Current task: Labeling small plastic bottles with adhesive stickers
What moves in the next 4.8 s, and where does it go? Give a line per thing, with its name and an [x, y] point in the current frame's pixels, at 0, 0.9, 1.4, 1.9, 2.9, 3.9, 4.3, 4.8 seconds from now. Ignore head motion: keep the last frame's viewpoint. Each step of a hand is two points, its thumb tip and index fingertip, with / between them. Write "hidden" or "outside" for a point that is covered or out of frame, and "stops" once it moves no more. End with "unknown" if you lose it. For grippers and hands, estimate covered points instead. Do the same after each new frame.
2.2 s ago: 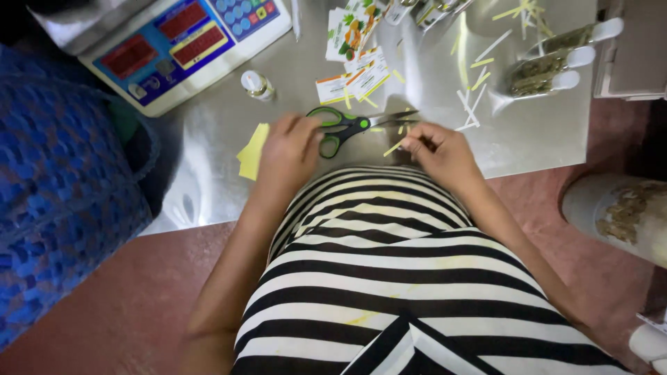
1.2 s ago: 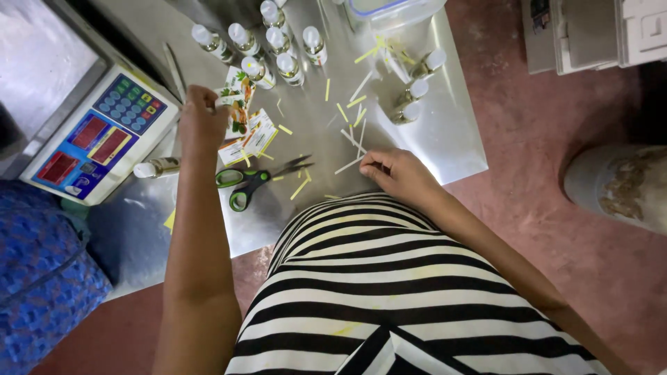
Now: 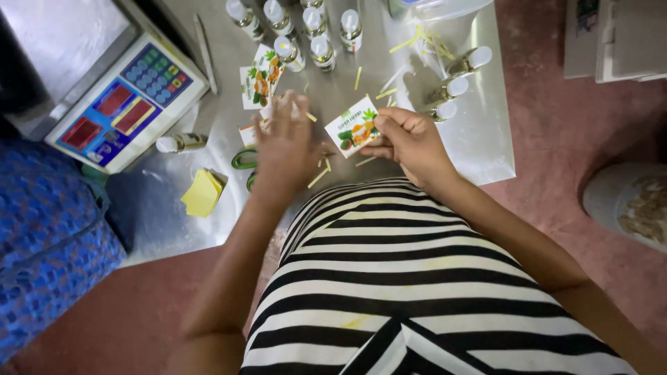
Super Herbi printed sticker label: [354, 126] [325, 155] [322, 171] [326, 169] [336, 177] stops
left hand: [326, 147]/[304, 97] [326, 152]/[319, 133] [325, 142]/[326, 138] [321, 143]/[324, 140] [323, 150]/[329, 148] [324, 146]/[331, 145] stops
right hand: [376, 120]/[368, 118] [347, 139]/[342, 139] [337, 153]/[338, 148] [340, 151]/[337, 146] [337, 150]/[335, 147] stops

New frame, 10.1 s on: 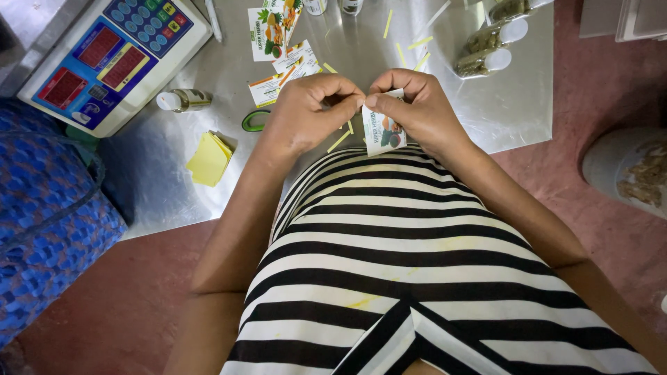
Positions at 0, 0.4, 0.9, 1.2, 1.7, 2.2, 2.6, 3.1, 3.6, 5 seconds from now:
Super Herbi printed sticker label: [385, 124] [384, 123] [382, 122] [381, 123] [377, 119] [362, 90] [344, 81] [341, 81] [343, 80] [352, 86]
left hand: [358, 98]/[363, 99] [357, 100]/[360, 99] [352, 99]/[358, 105] [352, 98]/[356, 106] [352, 98]/[350, 105] [344, 97]/[346, 99] [348, 110]/[344, 113] [346, 112]/[341, 115] [347, 114]/[344, 115] [331, 96]/[330, 100]
right hand: [368, 100]/[366, 95] [367, 100]/[367, 96] [362, 96]/[370, 103] [361, 99]/[367, 104] [359, 97]/[367, 102] [356, 102]/[370, 111] [354, 107]/[363, 109] [355, 105]/[360, 111] [362, 102]/[360, 115] [373, 94]/[371, 97]

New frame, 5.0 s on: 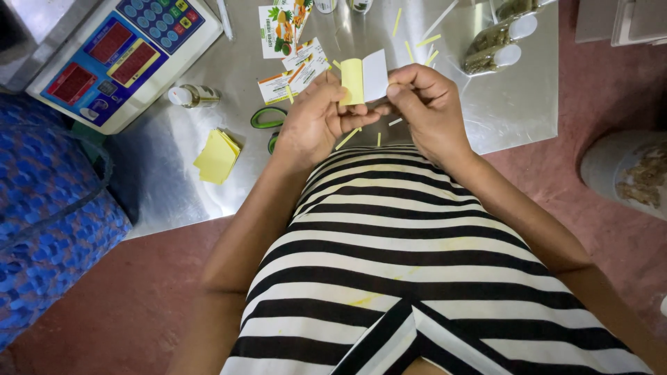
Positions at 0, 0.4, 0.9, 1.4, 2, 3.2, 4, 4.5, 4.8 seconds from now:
Super Herbi printed sticker label: [367, 79] [380, 77] [385, 83] [369, 86] [368, 97] [370, 99] [396, 104] [406, 102] [405, 98]
small clear capsule bottle with white cap: [491, 60] [491, 60] [491, 60] [496, 59] [468, 79] [432, 95] [433, 86] [435, 79] [437, 77]
left hand: [344, 90]/[343, 94] [351, 92]/[370, 75] [371, 85]/[365, 85] [357, 93]/[336, 106] [355, 97]/[332, 115] [356, 101]/[340, 117] [383, 106]/[393, 93] [394, 106]/[395, 101] [392, 102]/[400, 91]
right hand: [388, 87]/[385, 89] [409, 77]/[406, 76] [429, 85]/[416, 94] [472, 59]/[523, 61] [477, 86]/[462, 61] [444, 106]/[429, 70] [436, 109]/[424, 66] [437, 106]/[425, 60] [437, 105]/[421, 57]

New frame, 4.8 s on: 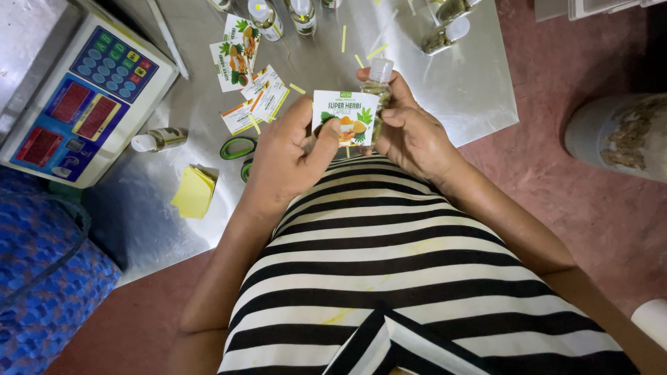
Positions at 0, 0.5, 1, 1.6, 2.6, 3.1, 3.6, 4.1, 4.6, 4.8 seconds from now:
small clear capsule bottle with white cap: [377, 91] [378, 92] [387, 105] [381, 94] stops
left hand: [332, 124]/[340, 112] [334, 128]/[340, 118] [326, 123]/[327, 133] [333, 117]/[330, 126] [339, 110]/[333, 123] [337, 109]/[332, 121] [340, 110]/[335, 120] [336, 123]/[339, 115] [337, 123]/[341, 113] [337, 121]/[341, 109]
right hand: [383, 117]/[360, 74] [387, 120]/[368, 71] [395, 98]/[370, 85] [388, 120]/[364, 73] stops

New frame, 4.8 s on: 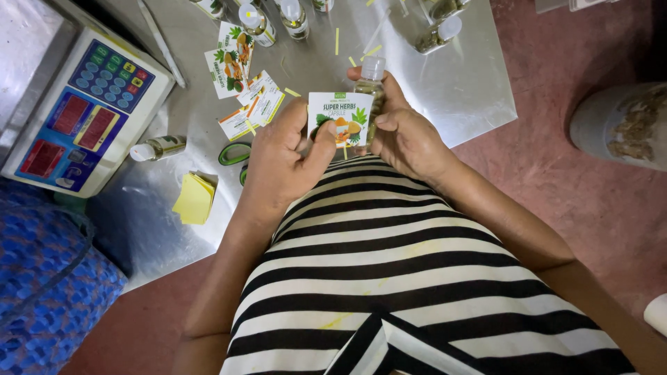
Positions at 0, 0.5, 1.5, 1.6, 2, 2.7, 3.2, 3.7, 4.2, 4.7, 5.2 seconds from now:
Super Herbi printed sticker label: [340, 119] [342, 118] [340, 118] [341, 118] [340, 120] [341, 121] [342, 88] [337, 86] [345, 97] [342, 119] [345, 114]
small clear capsule bottle with white cap: [371, 95] [372, 94] [370, 93] [371, 93] [370, 93] [371, 90] [376, 76] [362, 103] [366, 113] [356, 126] [359, 126]
left hand: [329, 127]/[332, 114] [330, 126]/[330, 116] [328, 127]/[327, 118] [328, 127]/[328, 116] [328, 128]/[325, 123] [330, 129]/[331, 121] [351, 133]/[324, 99] [339, 124]/[331, 104] [339, 136]/[329, 114] [341, 141]/[328, 116] [338, 143]/[324, 118]
right hand: [380, 126]/[352, 75] [378, 124]/[354, 74] [378, 127]/[353, 73] [376, 125]/[352, 73] [369, 120]/[350, 73] [368, 100]/[353, 77] [381, 90]/[375, 51] [356, 120]/[371, 88] [353, 125]/[358, 98] [348, 144]/[357, 108] [349, 140]/[357, 112]

